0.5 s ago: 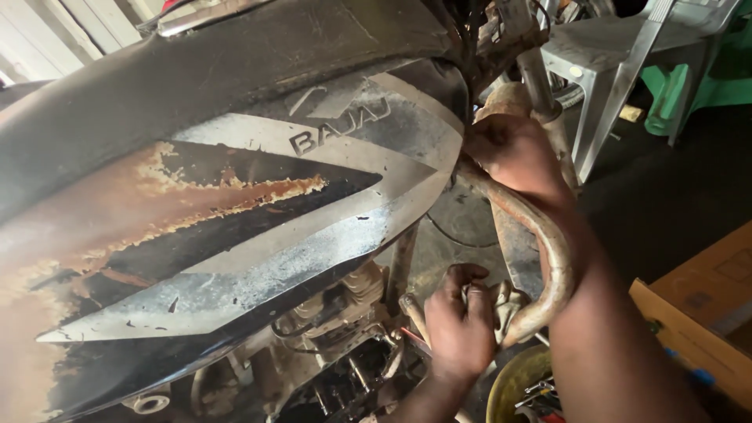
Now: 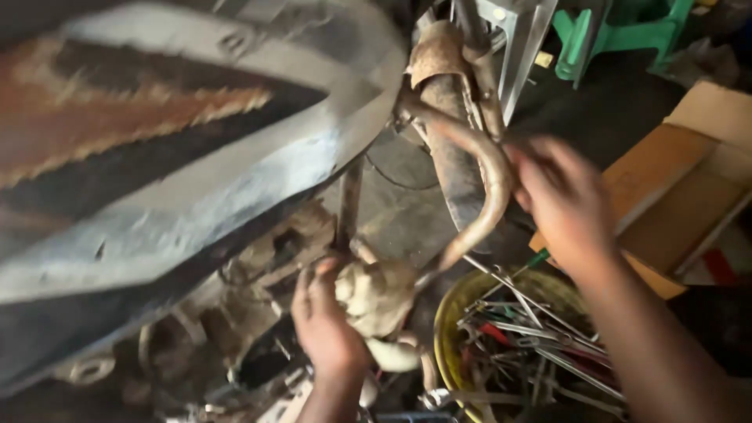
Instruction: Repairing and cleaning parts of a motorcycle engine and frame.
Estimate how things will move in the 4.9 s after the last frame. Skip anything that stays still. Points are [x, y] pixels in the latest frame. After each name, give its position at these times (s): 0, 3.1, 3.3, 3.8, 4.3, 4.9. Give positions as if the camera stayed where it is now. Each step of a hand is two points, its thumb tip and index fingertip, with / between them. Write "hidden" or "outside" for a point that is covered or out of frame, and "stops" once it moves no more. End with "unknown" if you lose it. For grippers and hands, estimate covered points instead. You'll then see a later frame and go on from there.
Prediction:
dirty off-white rag: [376, 298] hidden [400, 321] [355, 259] [360, 272] [353, 264]
green-handled pliers: hidden [458, 265] [369, 210] [374, 186] [361, 178] [364, 173]
black control cable: hidden hidden hidden [374, 99] [365, 113] [368, 110]
left hand: [330, 273]/[341, 260] [383, 326]/[370, 286] [387, 276]/[370, 221] [340, 224]/[329, 198] [344, 230]/[346, 211] [338, 224]/[342, 190]
right hand: [505, 170]/[497, 167] [479, 249]/[466, 235] [370, 197]/[365, 197] [365, 186]/[360, 192] [354, 189]/[356, 188] [356, 179]/[349, 179]

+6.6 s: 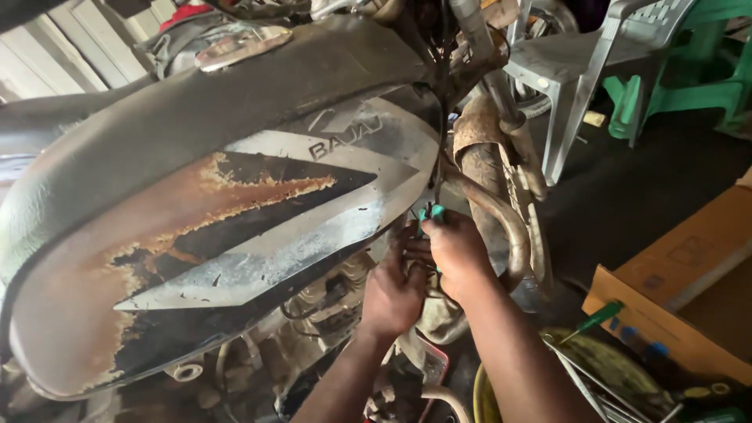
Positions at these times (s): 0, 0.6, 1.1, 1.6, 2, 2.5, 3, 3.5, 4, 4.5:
dirty off-white rag: [435, 315] [425, 311] [424, 311] [427, 308] [431, 315] [435, 306] [420, 312] [426, 319] stops
green-handled pliers: [431, 213] [425, 209] [422, 209] [416, 209] [412, 210] [418, 206] [415, 216] stops
black control cable: [443, 148] [440, 150] [437, 150] [433, 150] [430, 153] [438, 145] [429, 152] stops
left hand: [416, 263]/[408, 223] [410, 262]/[399, 221] [408, 261]/[401, 227] [408, 256]/[400, 237] [412, 264]/[400, 229] [427, 258]/[410, 227] [413, 277]/[390, 239] [406, 270]/[393, 238] [410, 267]/[398, 230] [407, 263]/[397, 230]
right hand: [423, 221]/[418, 219] [421, 213]/[415, 211] [420, 213]/[412, 212] [419, 201]/[407, 200] [417, 201]/[402, 209] [421, 198]/[410, 207] [406, 229]/[399, 223] [409, 222]/[400, 217] stops

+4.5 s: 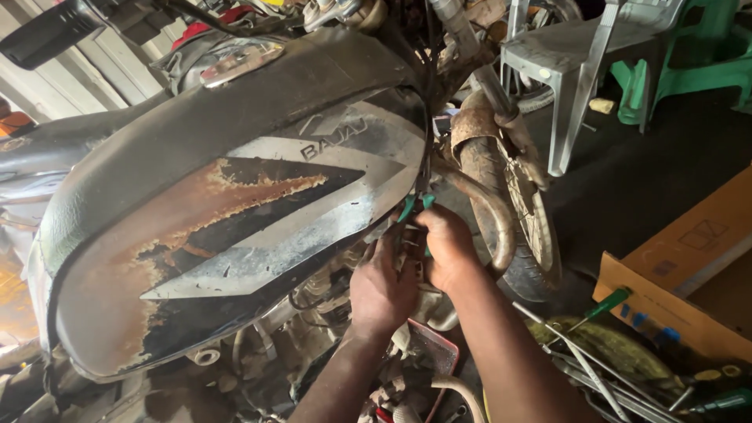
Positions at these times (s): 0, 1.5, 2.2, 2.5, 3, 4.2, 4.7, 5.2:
dirty off-white rag: [429, 308] [420, 305] [415, 302] [417, 301] [416, 305] [416, 313] stops
black control cable: [428, 143] [419, 144] [418, 145] [419, 146] [417, 143] stops
right hand: [416, 214]/[401, 212] [400, 214]/[396, 206] [405, 208]/[395, 203] [409, 208]/[399, 201] stops

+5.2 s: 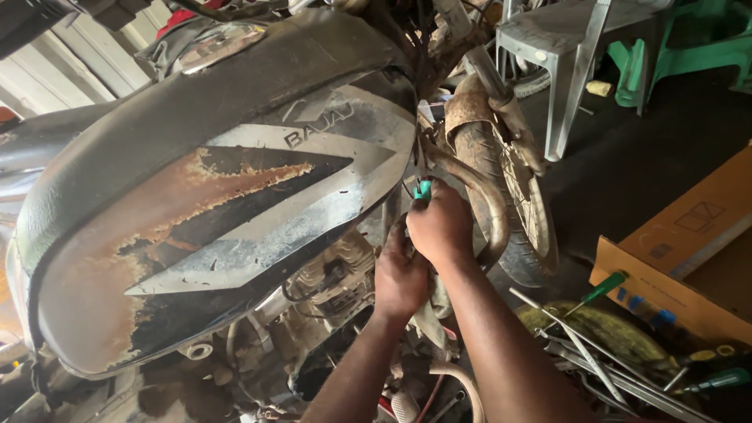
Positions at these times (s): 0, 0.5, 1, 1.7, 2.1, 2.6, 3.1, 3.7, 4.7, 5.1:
dirty off-white rag: [432, 310] [431, 309] [432, 303] [429, 299] [428, 296] [430, 301] [426, 304] [432, 289] [437, 311] [478, 241]
green-handled pliers: [422, 188] [424, 188] [421, 189] [412, 195] [411, 194] [415, 192] [411, 195] [410, 196] [441, 207] [505, 159]
left hand: [427, 244]/[412, 215] [424, 245]/[410, 215] [417, 249]/[406, 210] [410, 251]/[395, 213] [406, 249]/[394, 215] [413, 246]/[398, 211] [408, 249]/[398, 214] [412, 250]/[396, 212] [390, 238]/[402, 224] [414, 180]/[432, 171]
right hand: [419, 196]/[421, 197] [422, 195]/[423, 193] [417, 184]/[407, 199] [406, 192]/[399, 199] [409, 201]/[399, 200] [413, 197]/[403, 199] [407, 195]/[396, 199] [410, 186]/[399, 203] [430, 218]/[425, 213] [472, 199]/[490, 177]

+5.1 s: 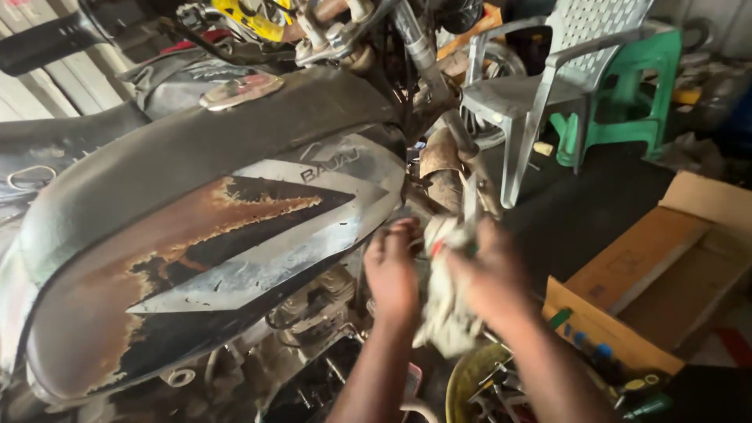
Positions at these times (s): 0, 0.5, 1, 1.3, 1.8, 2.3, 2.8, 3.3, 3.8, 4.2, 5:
dirty off-white rag: [448, 288] [460, 206] [440, 207] [441, 206] [450, 209] [449, 212] [447, 215] [445, 202] [385, 310] [425, 321] [428, 333]
green-handled pliers: [471, 217] [483, 169] [464, 171] [464, 168] [469, 168] [469, 170] [464, 174] [462, 158] [426, 218] [420, 190] [442, 198]
black control cable: [407, 176] [406, 174] [395, 187] [397, 186] [410, 183] [411, 185] [402, 189] hidden hidden hidden hidden
left hand: [392, 229]/[409, 223] [404, 199]/[406, 201] [386, 210]/[390, 210] [390, 209]/[388, 204] [405, 208]/[408, 209] [389, 218]/[388, 209] [387, 233]/[393, 233] [426, 303]/[402, 279] [369, 302]/[357, 279] [427, 336]/[434, 317] [430, 352]/[414, 333]
right hand: [443, 250]/[458, 232] [449, 182]/[463, 171] [436, 183]/[449, 162] [436, 184]/[447, 162] [443, 184]/[450, 161] [441, 186]/[447, 163] [439, 190]/[448, 174] [437, 185]/[455, 160] [388, 201]/[391, 205] [407, 209]/[410, 191] [430, 187]/[420, 196]

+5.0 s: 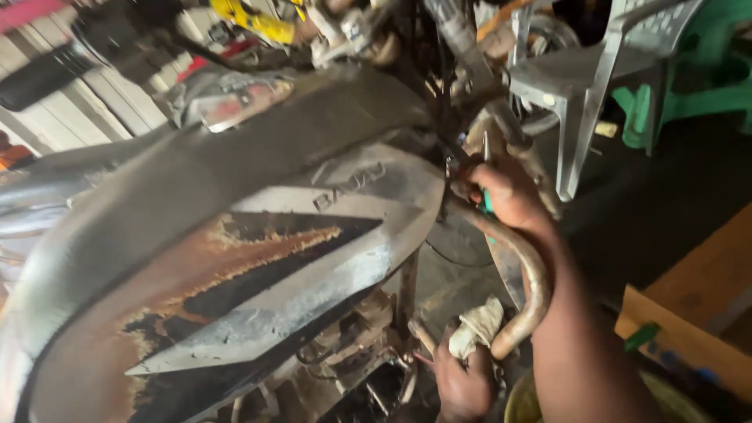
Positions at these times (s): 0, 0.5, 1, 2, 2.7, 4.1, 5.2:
dirty off-white rag: [476, 327] [485, 328] [476, 325] [474, 325] [468, 324] [490, 318] [496, 305]
green-handled pliers: [488, 182] [481, 171] [477, 169] [468, 178] [478, 205] [505, 195] hidden
left hand: [478, 347]/[460, 327] [483, 345]/[458, 323] [477, 340]/[475, 318] [476, 339]/[475, 320] [466, 341]/[445, 320] [492, 332]/[482, 307] [495, 319]/[485, 301]
right hand: [474, 170]/[462, 181] [458, 190]/[457, 185] [461, 182]/[458, 184] [446, 210]/[454, 193] [444, 220]/[460, 189] [454, 171]/[463, 169] [466, 183]/[479, 177]

